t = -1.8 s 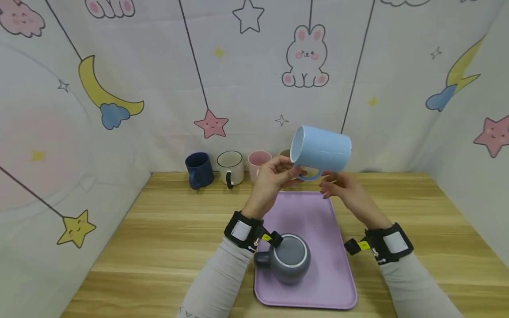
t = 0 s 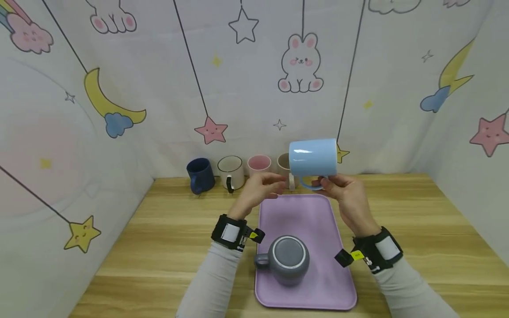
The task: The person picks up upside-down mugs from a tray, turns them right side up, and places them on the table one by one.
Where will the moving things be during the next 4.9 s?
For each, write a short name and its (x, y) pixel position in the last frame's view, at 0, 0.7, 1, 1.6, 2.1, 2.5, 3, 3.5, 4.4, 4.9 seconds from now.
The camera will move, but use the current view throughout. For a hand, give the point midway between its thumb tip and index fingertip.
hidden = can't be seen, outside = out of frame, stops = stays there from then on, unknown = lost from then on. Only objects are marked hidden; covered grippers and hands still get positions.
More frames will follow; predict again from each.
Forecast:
light blue mug: (313, 159) (326, 152) (329, 155) (332, 160) (331, 168) (327, 175) (323, 173) stops
left hand: (280, 181) (259, 205) stops
right hand: (314, 177) (325, 171) (329, 172) (330, 176) (329, 182) (326, 186) (320, 186) (316, 183) (323, 187) (320, 201)

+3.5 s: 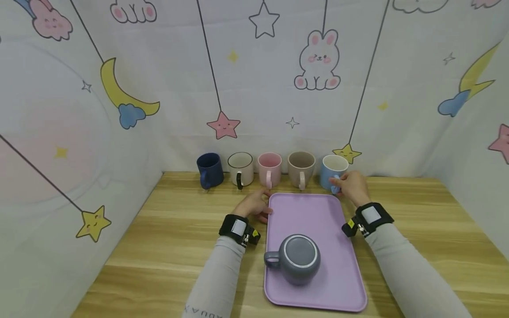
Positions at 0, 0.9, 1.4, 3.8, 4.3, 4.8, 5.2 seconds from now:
dark gray mug: (299, 259) (299, 259) (299, 259) (299, 253) (312, 237) (317, 205) (320, 187)
left hand: (268, 203) (268, 203) (268, 203) (278, 238) (288, 225) (291, 200) (294, 188)
right hand: (327, 183) (335, 187) (331, 201) stops

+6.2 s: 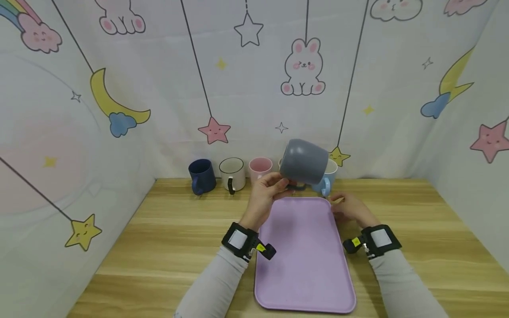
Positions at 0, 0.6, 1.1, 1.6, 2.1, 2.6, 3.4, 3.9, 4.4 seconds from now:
dark gray mug: (304, 163) (297, 157) (300, 160) (293, 165) (294, 166) (294, 166) (307, 159) (327, 151) (352, 148)
left hand: (284, 178) (281, 176) (283, 179) (289, 185) (289, 187) (288, 188) (262, 206) (259, 209) (259, 209)
right hand: (325, 203) (320, 173) (298, 178) (301, 180) (302, 181) (299, 182) (312, 178) (328, 173) (348, 170)

